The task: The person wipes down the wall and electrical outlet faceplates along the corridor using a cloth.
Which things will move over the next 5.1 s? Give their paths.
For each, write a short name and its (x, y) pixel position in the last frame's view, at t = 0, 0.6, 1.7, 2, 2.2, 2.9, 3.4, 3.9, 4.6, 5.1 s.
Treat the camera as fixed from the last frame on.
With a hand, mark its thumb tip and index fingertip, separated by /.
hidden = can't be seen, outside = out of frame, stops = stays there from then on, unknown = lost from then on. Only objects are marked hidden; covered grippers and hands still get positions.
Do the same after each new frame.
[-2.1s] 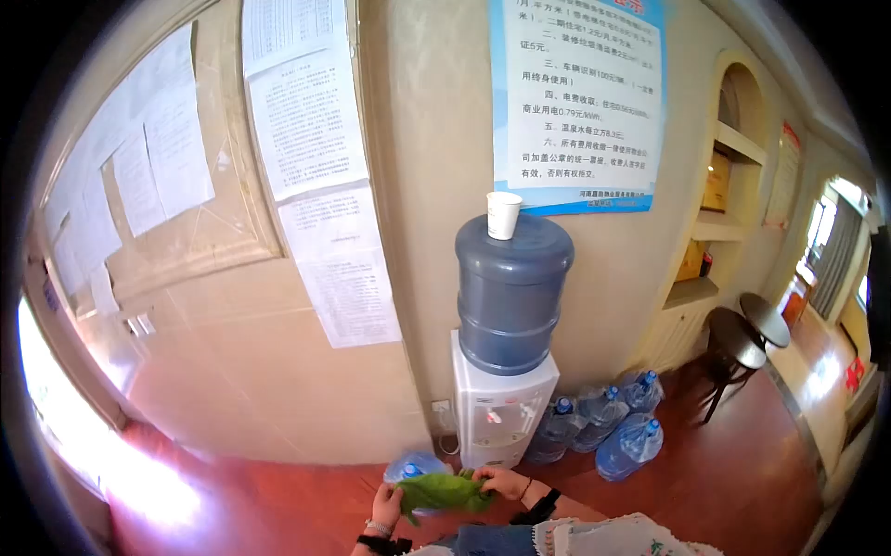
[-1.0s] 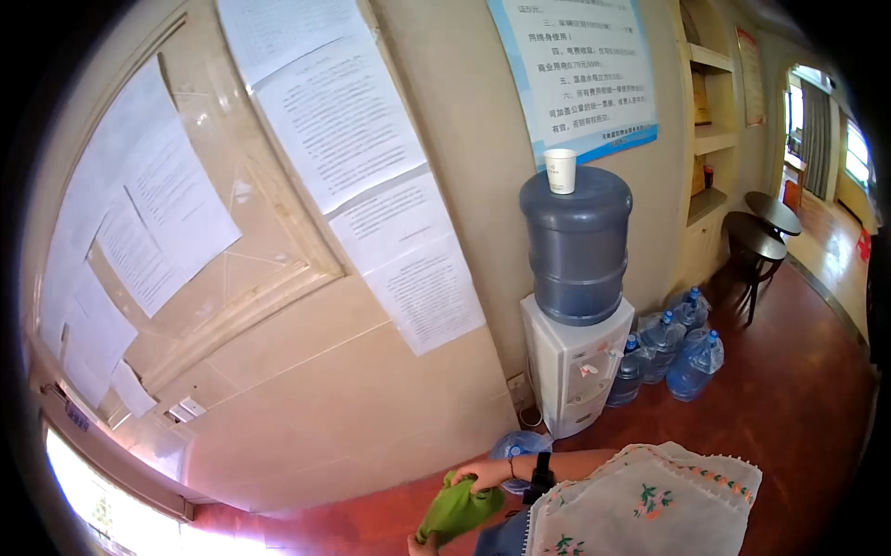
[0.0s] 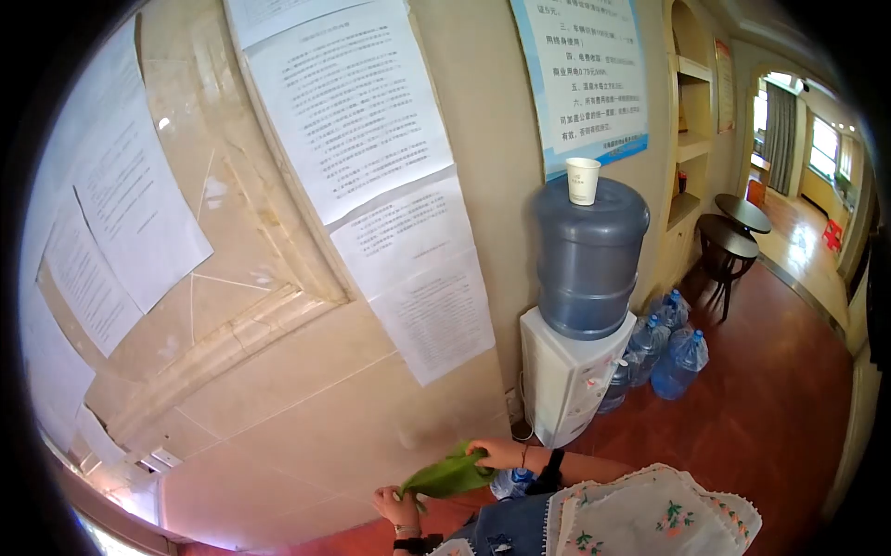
green cleaning cloth: (448, 475) (335, 417) (315, 377) (320, 365) (335, 383) (355, 389) (339, 347) (314, 399) (297, 355) (222, 400)
left hand: (401, 486)/(394, 487) (304, 433)/(300, 431) (310, 397)/(311, 390) (305, 389)/(301, 378) (331, 408)/(326, 395) (339, 405)/(340, 394) (320, 371)/(317, 351) (304, 413)/(298, 395) (277, 367)/(273, 346) (206, 411)/(199, 393)
right hand: (477, 462)/(468, 450) (367, 415)/(357, 406) (333, 371)/(330, 358) (356, 358)/(354, 346) (356, 387)/(358, 373) (387, 382)/(386, 374) (361, 334)/(350, 321) (332, 385)/(328, 381) (315, 354)/(301, 339) (233, 400)/(221, 389)

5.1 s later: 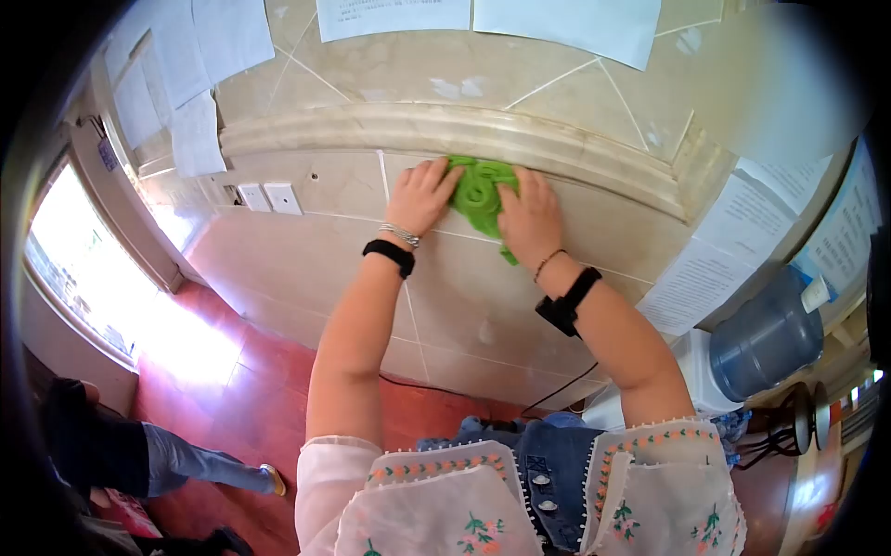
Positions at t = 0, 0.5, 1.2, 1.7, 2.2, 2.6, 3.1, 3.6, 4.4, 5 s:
green cleaning cloth: (480, 193) (431, 181) (631, 228) (665, 185) (654, 188) (666, 182) (610, 166) (445, 123) (601, 163) (663, 183)
left hand: (435, 188)/(451, 164) (411, 194)/(391, 156) (605, 243)/(617, 205) (640, 180)/(661, 142) (627, 184)/(651, 156) (636, 187)/(663, 165) (586, 169)/(609, 142) (433, 139)/(436, 104) (589, 176)/(599, 139) (656, 195)/(661, 158)
right hand: (498, 204)/(492, 181) (456, 197)/(452, 183) (655, 249)/(655, 239) (693, 192)/(695, 183) (689, 196)/(690, 180) (682, 206)/(688, 182) (628, 185)/(635, 157) (463, 140)/(467, 111) (636, 183)/(634, 158) (682, 204)/(686, 178)

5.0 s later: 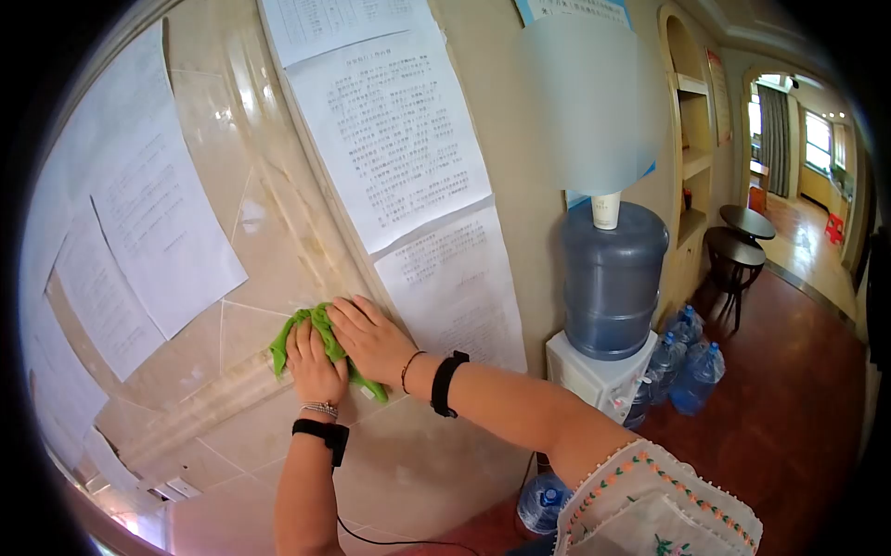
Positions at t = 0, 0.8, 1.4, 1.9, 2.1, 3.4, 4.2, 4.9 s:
green cleaning cloth: (323, 336) (307, 343) (232, 387) (174, 431) (165, 439) (166, 432) (302, 356) (300, 343)
left hand: (334, 344)/(313, 316) (321, 357)/(308, 326) (242, 400)/(226, 374) (184, 434)/(169, 411) (176, 441)/(160, 419) (179, 442)/(159, 419) (326, 361)/(306, 326) (319, 361)/(306, 334)
right hand: (343, 341)/(334, 315) (331, 348)/(324, 321) (240, 398)/(233, 375) (185, 431)/(179, 413) (173, 435)/(169, 420) (176, 435)/(167, 418) (329, 336)/(317, 320) (324, 351)/(304, 327)

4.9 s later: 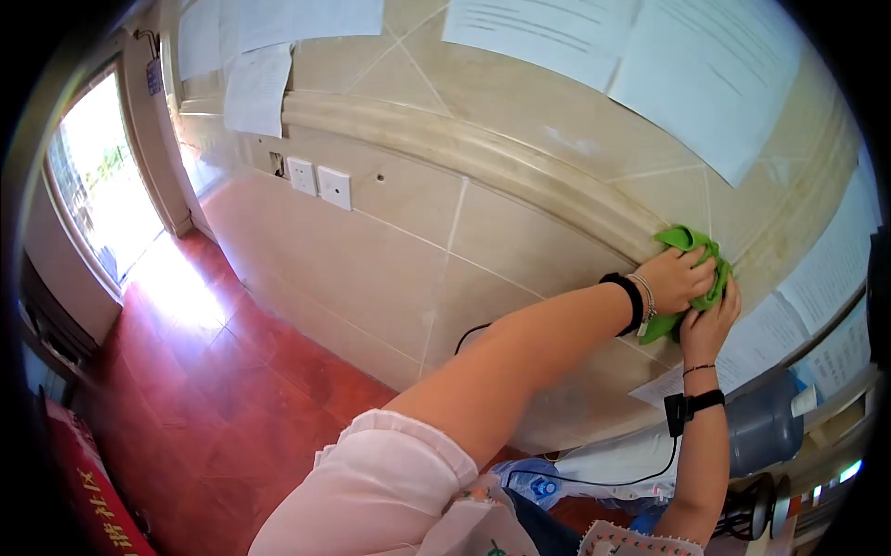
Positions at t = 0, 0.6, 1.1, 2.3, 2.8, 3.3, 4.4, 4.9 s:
green cleaning cloth: (695, 270) (542, 182) (354, 118) (419, 135) (569, 214) (595, 251) (549, 302) (522, 299)
left hand: (692, 299)/(710, 275) (537, 203)/(554, 170) (351, 133)/(356, 98) (415, 148)/(425, 111) (554, 219)/(575, 183) (577, 259)/(599, 229) (537, 318)/(552, 291) (508, 317)/(528, 304)
right hand: (704, 299)/(719, 274) (556, 206)/(565, 166) (358, 128)/(362, 100) (440, 145)/(448, 131) (596, 239)/(601, 213) (618, 289)/(627, 265) (563, 339)/(574, 318) (510, 337)/(540, 321)

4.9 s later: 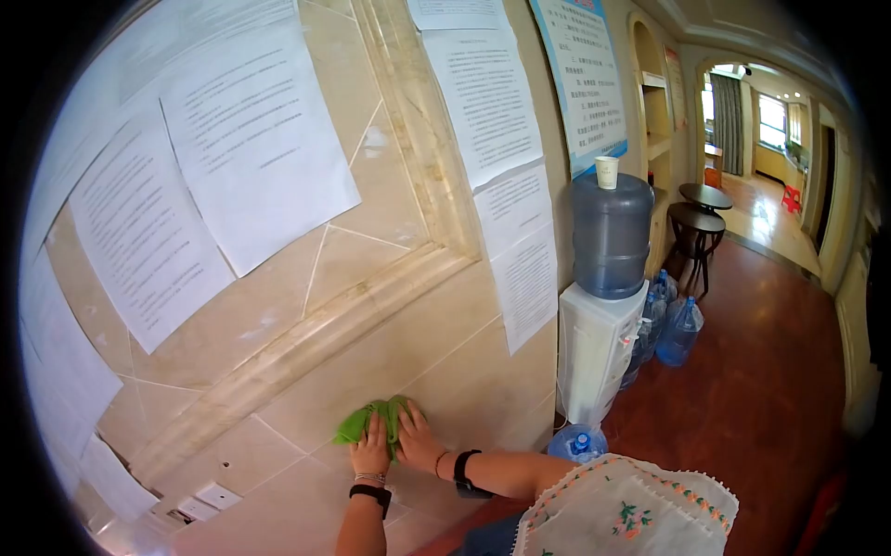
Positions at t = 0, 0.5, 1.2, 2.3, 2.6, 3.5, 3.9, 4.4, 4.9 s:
green cleaning cloth: (374, 420) (312, 473) (270, 490) (396, 384) (435, 369) (373, 413) (317, 460) (284, 488) (324, 448)
left hand: (386, 437)/(381, 416) (321, 490)/(309, 472) (289, 493)/(262, 484) (413, 394)/(393, 369) (448, 385)/(434, 359) (377, 434)/(367, 419) (325, 476)/(308, 464) (299, 500)/(274, 489) (346, 445)/(318, 435)
right hand: (401, 445)/(398, 415) (332, 497)/(323, 471) (299, 511)/(284, 489) (430, 404)/(422, 378) (455, 384)/(454, 356) (381, 424)/(379, 400) (320, 478)/(312, 454) (289, 507)/(273, 493) (347, 449)/(336, 438)

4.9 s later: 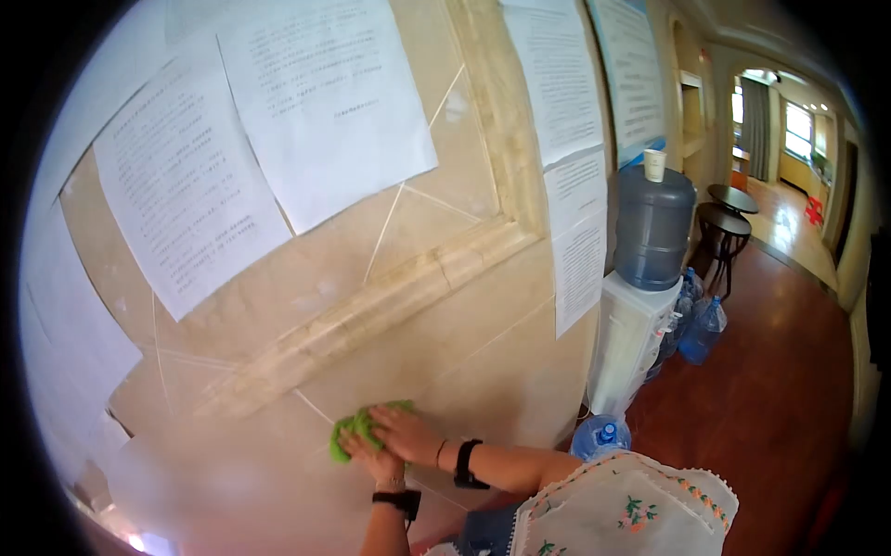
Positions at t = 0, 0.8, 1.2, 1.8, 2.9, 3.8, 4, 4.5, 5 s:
green cleaning cloth: (362, 428) (478, 354) (482, 371) (403, 454) (369, 456) (287, 488) (287, 472) (321, 459) (304, 469)
left hand: (386, 426)/(356, 414) (492, 364)/(488, 341) (479, 391)/(475, 367) (407, 474)/(380, 451) (376, 468)/(313, 472) (286, 480)/(232, 471) (288, 473)/(231, 458) (316, 455)/(283, 423) (297, 466)/(260, 446)
right hand: (389, 431)/(377, 418) (490, 356)/(493, 329) (486, 379)/(481, 348) (421, 466)/(400, 448) (458, 464)/(433, 452) (376, 526)/(359, 509) (387, 512)/(373, 498) (409, 502)/(395, 487) (383, 512)/(370, 497)

